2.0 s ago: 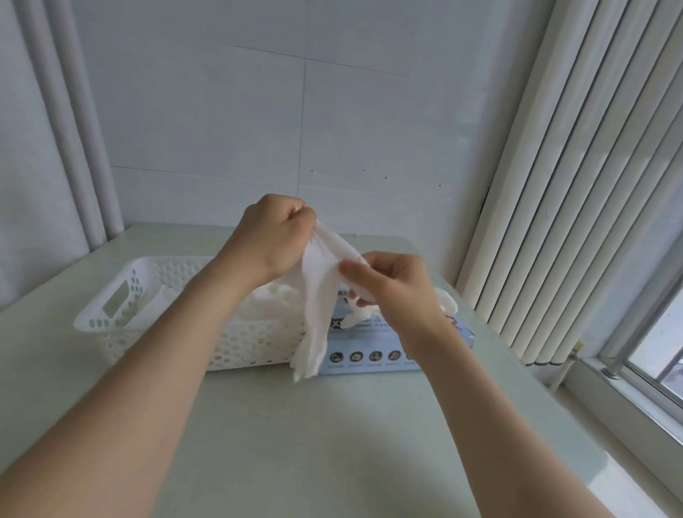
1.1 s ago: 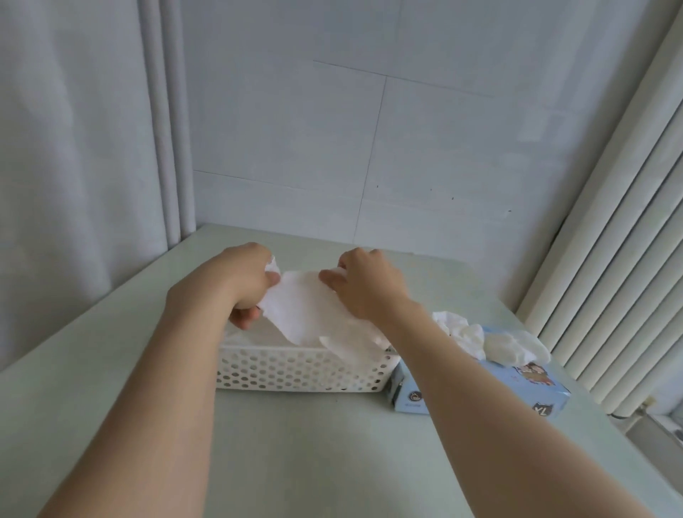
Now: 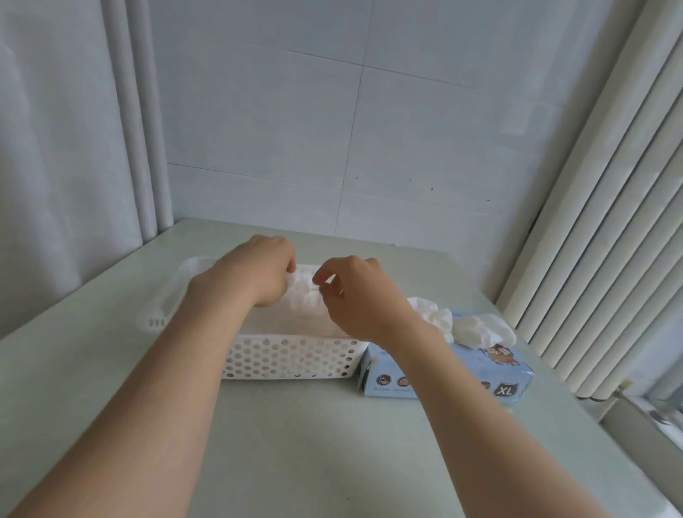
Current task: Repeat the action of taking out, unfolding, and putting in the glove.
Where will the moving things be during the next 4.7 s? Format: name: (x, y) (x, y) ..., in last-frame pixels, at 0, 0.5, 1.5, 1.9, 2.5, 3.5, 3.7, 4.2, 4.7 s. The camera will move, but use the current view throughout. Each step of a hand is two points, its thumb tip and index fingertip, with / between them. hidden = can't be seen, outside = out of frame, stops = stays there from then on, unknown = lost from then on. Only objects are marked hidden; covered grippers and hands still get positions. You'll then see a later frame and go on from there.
white disposable glove: (430, 317) (435, 317) (447, 314) (424, 304) (421, 295) (427, 306) (414, 299) (404, 283) (411, 261)
left hand: (276, 269)/(292, 266) (416, 308)/(427, 298) (446, 306)/(438, 287) (423, 275)/(425, 272) (419, 260)/(421, 266) (397, 253)/(387, 277) (400, 250)/(393, 273) (373, 215)/(380, 228) (369, 209)/(366, 208)
right hand: (332, 282)/(317, 281) (437, 312)/(431, 292) (465, 277)/(456, 267) (430, 306)/(442, 271) (430, 293)/(429, 311) (487, 287)/(482, 289) (455, 304)/(458, 273) (407, 331)/(435, 357) (443, 282)/(425, 312)

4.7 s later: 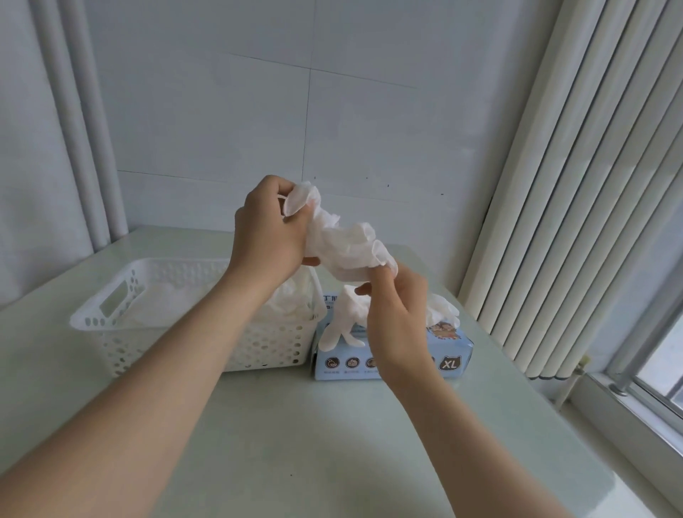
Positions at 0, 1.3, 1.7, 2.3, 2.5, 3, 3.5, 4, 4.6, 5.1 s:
white disposable glove: (341, 241) (251, 252) (256, 237) (276, 242) (267, 280) (223, 300) (230, 300) (193, 303) stops
white disposable glove: (348, 317) (348, 317) (348, 317) (348, 317) (348, 317) (348, 317) (348, 317) (348, 317) (354, 307) (361, 301)
left hand: (303, 196)/(301, 196) (262, 171)/(269, 192) (238, 157)/(235, 184) (230, 199)/(225, 212) (216, 228)/(205, 246) (151, 267)/(138, 246) (226, 302)/(223, 289) (320, 268)/(328, 273) (347, 333)/(343, 315) (360, 282)/(346, 282)
right hand: (372, 259)/(360, 290) (268, 186)/(268, 197) (275, 235)/(275, 235) (314, 231)/(316, 239) (303, 259)/(314, 271) (269, 256)/(257, 252) (260, 283)/(248, 285) (349, 235)/(337, 231) (355, 311)/(361, 294) (376, 277)/(375, 293)

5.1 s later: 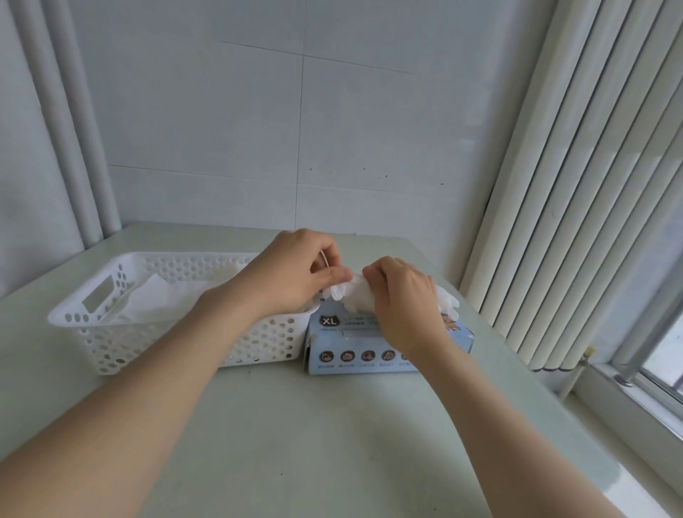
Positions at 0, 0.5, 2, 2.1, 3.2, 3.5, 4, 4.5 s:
white disposable glove: (355, 293) (343, 306) (395, 293) (403, 285) (362, 275) (328, 281) (298, 282) (263, 276)
left hand: (354, 273)/(340, 274) (341, 260)/(342, 265) (337, 304)/(344, 321) (348, 310)/(339, 324) (348, 215)/(353, 228) (330, 205)/(323, 221) (306, 223)/(287, 222) (232, 230)/(206, 238)
right hand: (372, 268)/(371, 285) (359, 280)/(349, 275) (457, 237)/(439, 241) (475, 235)/(455, 236) (429, 220)/(387, 242) (354, 244)/(355, 238) (337, 260)/(324, 284) (306, 249)/(305, 261)

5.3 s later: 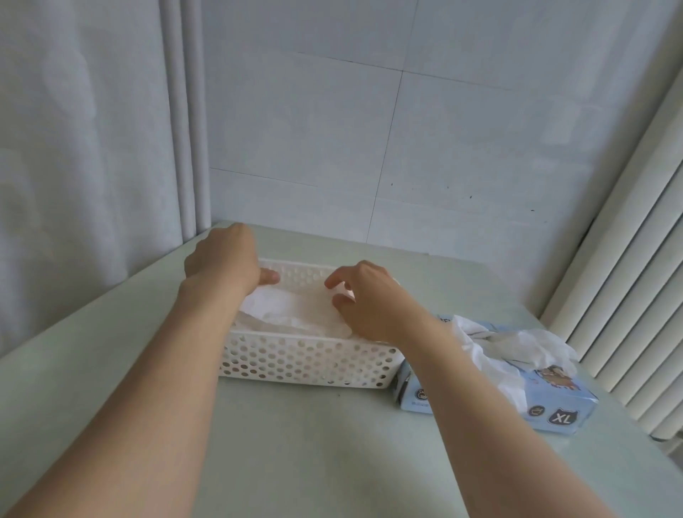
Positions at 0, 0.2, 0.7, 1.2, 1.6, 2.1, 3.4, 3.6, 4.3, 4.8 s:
white disposable glove: (299, 309) (294, 309) (322, 313) (315, 326) stops
white disposable glove: (497, 372) (497, 372) (497, 372) (497, 372) (497, 372) (494, 386) (512, 311) (502, 319) (502, 365) (483, 352)
left hand: (278, 276)/(246, 260) (289, 284)/(291, 260) (303, 326)/(299, 291) (357, 276)/(366, 280) (444, 308)/(444, 322) (445, 325)/(450, 332) (488, 246)/(454, 265) (475, 270)/(444, 264) (508, 272)/(489, 280) (482, 255)/(474, 291)
right hand: (339, 292)/(329, 283) (325, 305)/(338, 293) (364, 302)/(374, 303) (370, 260)/(370, 253) (480, 290)/(472, 260) (466, 334)/(464, 313) (515, 291)/(478, 274) (508, 293)/(494, 272) (498, 278)/(508, 281) (499, 287)/(493, 290)

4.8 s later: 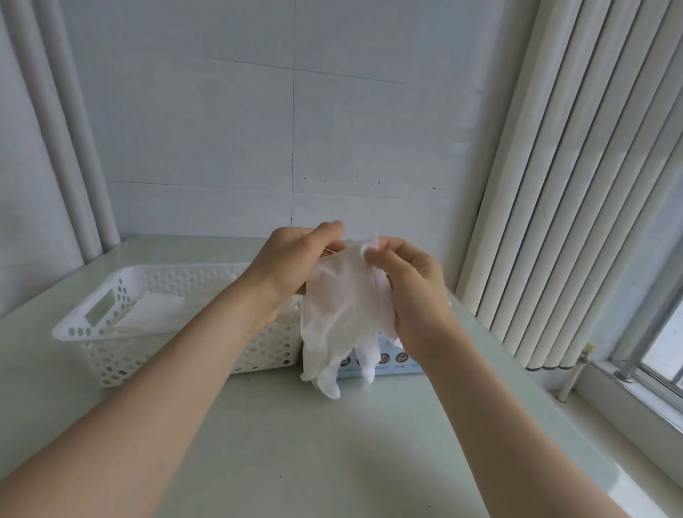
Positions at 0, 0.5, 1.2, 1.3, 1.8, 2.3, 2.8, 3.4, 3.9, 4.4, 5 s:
white disposable glove: (344, 310) (338, 314) (314, 277) (294, 277) (217, 294) (197, 307) (216, 304) (198, 303) stops
white disposable glove: hidden hidden hidden hidden hidden hidden hidden (381, 309) (368, 302) (354, 292) (382, 269)
left hand: (346, 229)/(348, 262) (341, 224)/(339, 245) (285, 214)/(277, 237) (262, 220)/(242, 247) (182, 255)/(157, 270) (165, 282)/(168, 259) (197, 308)/(216, 295) (351, 308)/(344, 311) (352, 311)/(348, 304) (342, 259)/(342, 270) (375, 280)/(365, 273)
right hand: (367, 255)/(364, 259) (354, 273)/(349, 281) (348, 235)/(346, 254) (322, 231)/(329, 252) (231, 252)/(255, 259) (229, 308)/(228, 286) (232, 297)/(230, 276) (372, 301)/(370, 280) (384, 276)/(379, 277) (357, 274)/(365, 269) (393, 262)/(379, 267)

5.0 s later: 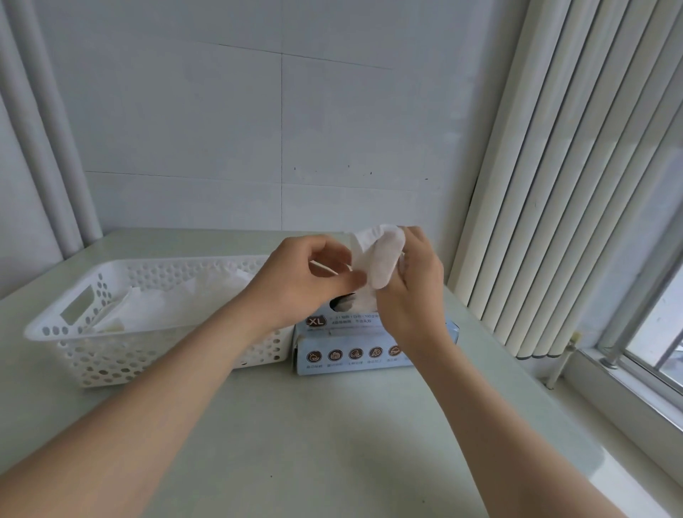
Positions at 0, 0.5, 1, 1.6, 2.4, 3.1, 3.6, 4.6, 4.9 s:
white disposable glove: (375, 262) (345, 272) (319, 312) (310, 310) (177, 266) (175, 297) stops
white disposable glove: hidden hidden hidden hidden (398, 297) (398, 297) (398, 297) (358, 290) (359, 286)
left hand: (367, 272)/(356, 266) (315, 243)/(327, 255) (347, 237)/(350, 260) (281, 200)/(281, 229) (154, 218)/(155, 223) (153, 266)/(142, 234) (226, 269)/(225, 274) (342, 296)/(340, 290) (343, 285)/(345, 290)
right hand: (385, 254)/(371, 259) (369, 264)/(347, 252) (343, 266)/(329, 246) (334, 282)/(333, 293) (249, 237)/(270, 246) (223, 271)/(219, 262) (290, 266)/(267, 263) (372, 261)/(366, 269) (377, 248)/(366, 262)

